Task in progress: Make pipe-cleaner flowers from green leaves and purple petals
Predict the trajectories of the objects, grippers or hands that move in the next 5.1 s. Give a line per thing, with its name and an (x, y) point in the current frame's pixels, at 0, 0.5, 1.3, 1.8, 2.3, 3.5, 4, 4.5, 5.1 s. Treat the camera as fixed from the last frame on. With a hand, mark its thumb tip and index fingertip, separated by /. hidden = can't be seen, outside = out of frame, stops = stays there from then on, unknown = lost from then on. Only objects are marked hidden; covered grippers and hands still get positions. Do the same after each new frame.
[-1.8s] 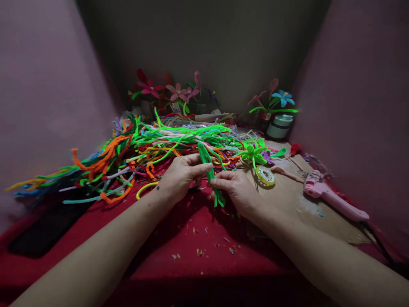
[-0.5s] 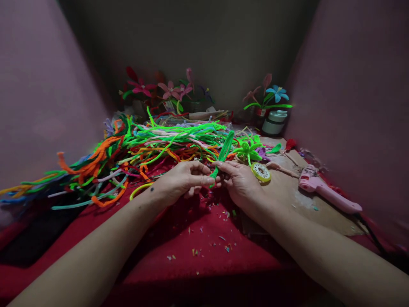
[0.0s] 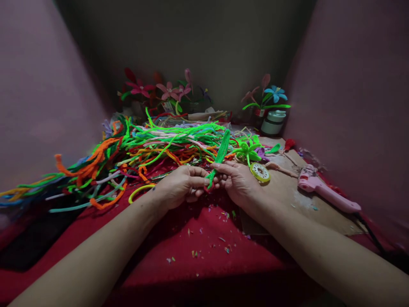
green pipe-cleaner leaf: (219, 159) (219, 164) (221, 159) (222, 160) (225, 157) (216, 164) (217, 165) (209, 166) (199, 172)
left hand: (212, 185)/(212, 186) (215, 185)/(215, 183) (216, 183)/(221, 184) (218, 184)/(223, 184) (217, 173)/(219, 180) (209, 189)/(214, 199) (210, 190)/(219, 198) (206, 161)/(207, 167) (207, 166)/(197, 178)
right hand: (214, 166)/(216, 167) (214, 167)/(214, 168) (212, 163)/(215, 170) (213, 164)/(219, 172) (217, 160)/(219, 167) (209, 173)/(210, 174) (209, 172)/(210, 172) (205, 181)/(204, 184) (198, 184)/(202, 196)

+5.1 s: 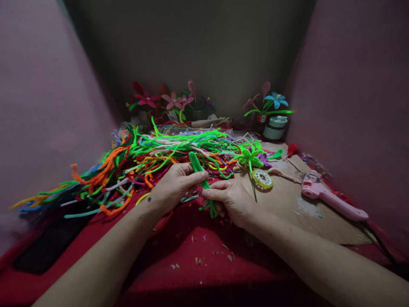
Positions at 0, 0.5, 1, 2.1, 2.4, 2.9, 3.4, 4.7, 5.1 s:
green pipe-cleaner leaf: (203, 180) (202, 183) (202, 182) (209, 191) (209, 198) (204, 184) (205, 183) (207, 181) (218, 169)
left hand: (210, 173)/(200, 186) (205, 172)/(195, 180) (198, 159)/(188, 171) (212, 170)/(204, 175) (214, 173)/(202, 183) (203, 161)/(200, 170) (208, 171)/(196, 182) (201, 158)/(189, 171) (207, 162)/(203, 168)
right hand: (202, 191)/(205, 203) (202, 194)/(208, 206) (202, 194)/(213, 206) (207, 180)/(200, 184) (203, 184)/(202, 194) (203, 190)/(200, 196) (203, 191)/(207, 199) (205, 187)/(209, 194) (216, 172)/(212, 175)

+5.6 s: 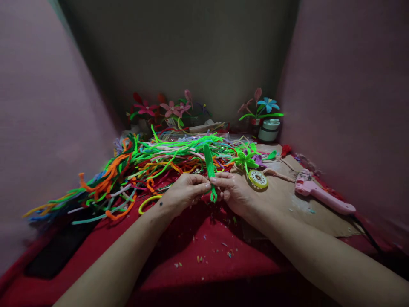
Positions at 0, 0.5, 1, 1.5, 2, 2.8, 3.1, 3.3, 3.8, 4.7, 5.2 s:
green pipe-cleaner leaf: (211, 171) (217, 169) (218, 172) (219, 171) (218, 172) (215, 173) (213, 174) (214, 174) (214, 176) (224, 156) (229, 165)
left hand: (214, 186)/(208, 195) (216, 194)/(215, 196) (211, 194)/(206, 203) (213, 193)/(205, 200) (213, 185)/(209, 192) (213, 185)/(207, 194) (212, 187)/(205, 197) (212, 187)/(204, 197) (212, 190)/(207, 200) (228, 160)/(229, 169) (201, 155)/(201, 157)
right hand: (210, 181)/(213, 182) (208, 182)/(213, 183) (214, 174)/(217, 173) (216, 170)/(218, 169) (213, 174)/(218, 175) (214, 171)/(217, 177) (211, 177)/(212, 178) (211, 177)/(213, 179) (217, 168)/(221, 174) (198, 251)/(220, 246) (201, 245)/(223, 246)

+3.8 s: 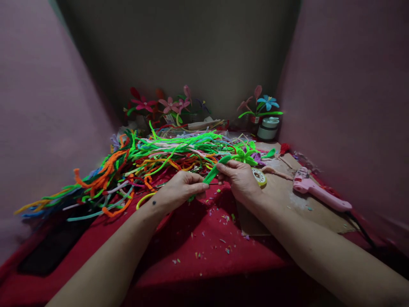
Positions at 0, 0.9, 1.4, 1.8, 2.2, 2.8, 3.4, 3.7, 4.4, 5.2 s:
green pipe-cleaner leaf: (213, 173) (227, 151) (229, 157) stops
green pipe cleaner: hidden hidden hidden hidden hidden hidden (187, 136) (190, 105) (198, 114) (187, 142)
left hand: (210, 187)/(205, 197) (227, 157)/(228, 166) (200, 152)/(200, 154) (177, 150)/(176, 144) (171, 135)/(173, 137) (181, 148)/(181, 148) (181, 143)/(181, 144) (171, 118)/(173, 119) (178, 130)/(179, 132) (182, 153)/(182, 153)
right hand: (216, 164)/(220, 171) (196, 247)/(219, 242) (200, 242)/(222, 242) (197, 239)/(220, 241) (197, 241)/(218, 241) (197, 230)/(218, 234) (197, 230)/(217, 236) (197, 229)/(219, 234) stops

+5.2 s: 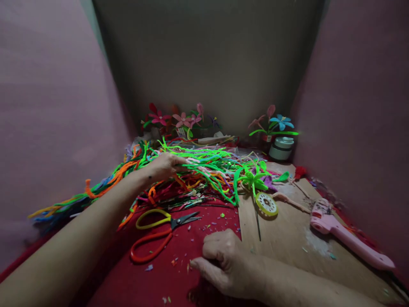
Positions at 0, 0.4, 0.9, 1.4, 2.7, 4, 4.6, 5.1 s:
green pipe cleaner: (195, 159) (140, 92) (193, 152) (214, 187) (228, 197) (231, 202) (236, 208) (240, 200)
green pipe cleaner: hidden (150, 88) (203, 161) (218, 190) (233, 196) (234, 204) (238, 208) (242, 200)
left hand: (188, 171)/(189, 169) (156, 115)/(160, 118) (199, 166)/(194, 175) (206, 186)/(211, 203) (216, 215)/(213, 225) (218, 222)/(221, 228) (222, 228)/(218, 236) (219, 218)/(213, 227)
right hand: (195, 267)/(218, 271) (195, 265)/(218, 272) (214, 198)/(210, 198) (221, 181)/(212, 184) (261, 157)/(263, 158) (276, 154)/(270, 155) (281, 154)/(282, 158) (302, 143)/(301, 160)

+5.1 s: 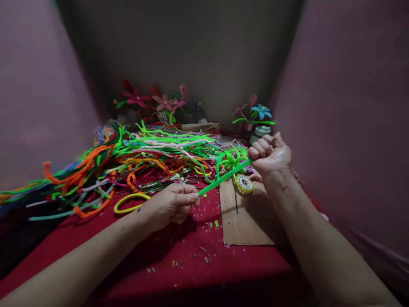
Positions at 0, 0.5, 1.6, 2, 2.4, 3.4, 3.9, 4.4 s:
green pipe cleaner: (220, 180) (219, 159) (208, 159) (193, 171) (158, 141) (205, 172) (203, 175) (196, 177)
green pipe cleaner: (222, 180) (218, 164) (208, 170) (196, 180) (199, 172) (196, 180) (196, 182) (204, 197)
left hand: (200, 196)/(195, 205) (192, 185)/(187, 194) (201, 189)/(204, 189) (194, 177)/(191, 174) (159, 157)/(156, 152) (194, 178)/(192, 180) (193, 181)/(193, 181) (189, 189)/(196, 186)
right hand: (276, 130)/(274, 143) (299, 124)/(279, 127) (206, 166)/(202, 166) (192, 181)/(188, 183) (197, 177)/(195, 175) (194, 182)/(191, 179) (193, 185)/(189, 185) (199, 180)/(195, 184)

